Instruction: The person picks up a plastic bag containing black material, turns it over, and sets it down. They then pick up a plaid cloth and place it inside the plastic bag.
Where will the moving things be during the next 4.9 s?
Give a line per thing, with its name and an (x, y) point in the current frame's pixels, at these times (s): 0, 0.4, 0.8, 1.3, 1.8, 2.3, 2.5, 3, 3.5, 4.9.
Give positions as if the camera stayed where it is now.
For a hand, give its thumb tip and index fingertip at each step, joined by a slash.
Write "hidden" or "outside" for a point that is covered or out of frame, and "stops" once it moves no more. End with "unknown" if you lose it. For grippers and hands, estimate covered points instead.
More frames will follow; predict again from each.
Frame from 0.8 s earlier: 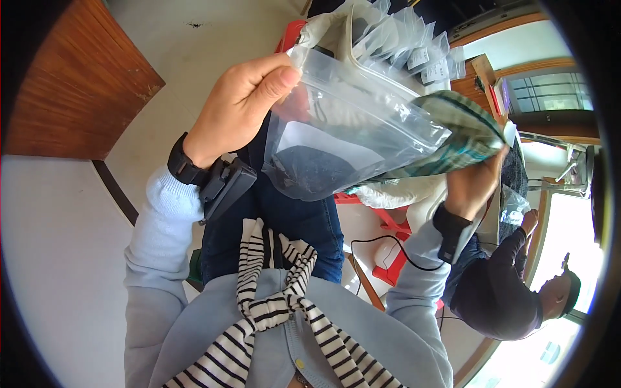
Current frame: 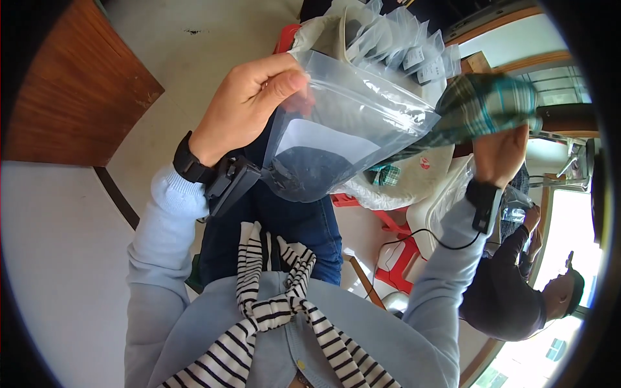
clear zip bag with black material: (335, 129) (335, 128) (315, 124) (332, 144) (335, 118) (320, 119) (319, 114) (319, 103) (331, 100) (400, 154)
green plaid cloth: (475, 112) (383, 87) (432, 101) (379, 130) (410, 170) (374, 93) (373, 93) (436, 136) (459, 172) (462, 120)
left hand: (303, 76)/(299, 93) (289, 83)/(288, 87) (284, 69)/(284, 69) (329, 85)/(324, 78) (306, 73)/(301, 72) (307, 63)/(308, 66) (293, 52)/(297, 61) (270, 43)/(287, 65) (284, 26)/(302, 50) (406, 91)/(404, 89)
right hand: (525, 122)/(517, 92) (428, 118)/(402, 98) (486, 117)/(461, 89) (371, 95)/(357, 69) (417, 134)/(420, 123) (364, 55)/(359, 33) (360, 64)/(348, 46) (490, 95)/(479, 74) (512, 154)/(509, 139) (450, 123)/(446, 87)

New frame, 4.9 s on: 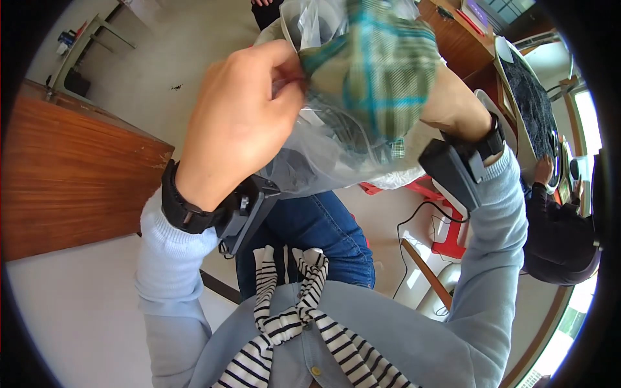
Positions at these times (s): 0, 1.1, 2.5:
clear zip bag with black material: (320, 150) (317, 168) (276, 141)
green plaid cloth: (383, 73) (361, 109) (392, 128)
left hand: (292, 86)/(292, 84) (290, 95)/(290, 101) (213, 95)/(210, 103)
right hand: (367, 85)/(343, 48) (355, 138)/(327, 98) (390, 130)/(380, 95)

